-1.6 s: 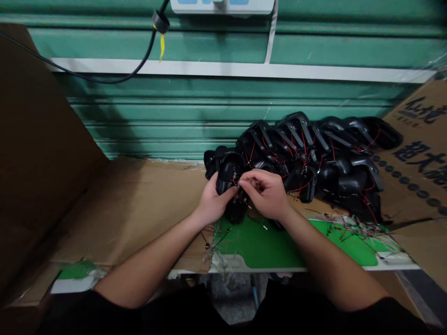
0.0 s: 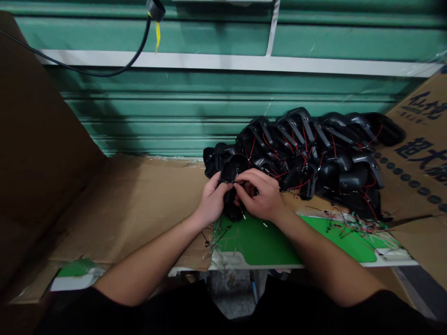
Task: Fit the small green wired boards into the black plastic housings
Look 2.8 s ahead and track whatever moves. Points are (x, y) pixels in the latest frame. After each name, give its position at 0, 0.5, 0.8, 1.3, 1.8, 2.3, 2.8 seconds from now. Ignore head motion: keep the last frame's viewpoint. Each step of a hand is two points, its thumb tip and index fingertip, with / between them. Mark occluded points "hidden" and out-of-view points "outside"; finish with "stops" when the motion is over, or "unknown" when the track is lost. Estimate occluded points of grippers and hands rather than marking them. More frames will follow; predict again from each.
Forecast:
black plastic housing with wired board: (233, 181) (235, 183) (234, 184) (232, 184) (237, 184) (239, 179) (370, 102)
left hand: (234, 184)/(233, 179) (236, 188)/(234, 182) (236, 189)/(233, 183) (234, 186)/(231, 180) (237, 187)/(234, 180) (236, 186)/(227, 173) (231, 182)/(226, 190)
right hand: (238, 186)/(236, 181) (239, 186)/(234, 185) (238, 187)/(233, 185) (238, 187)/(233, 183) (234, 183)/(252, 176) (239, 179)/(242, 173) (368, 107)/(382, 96)

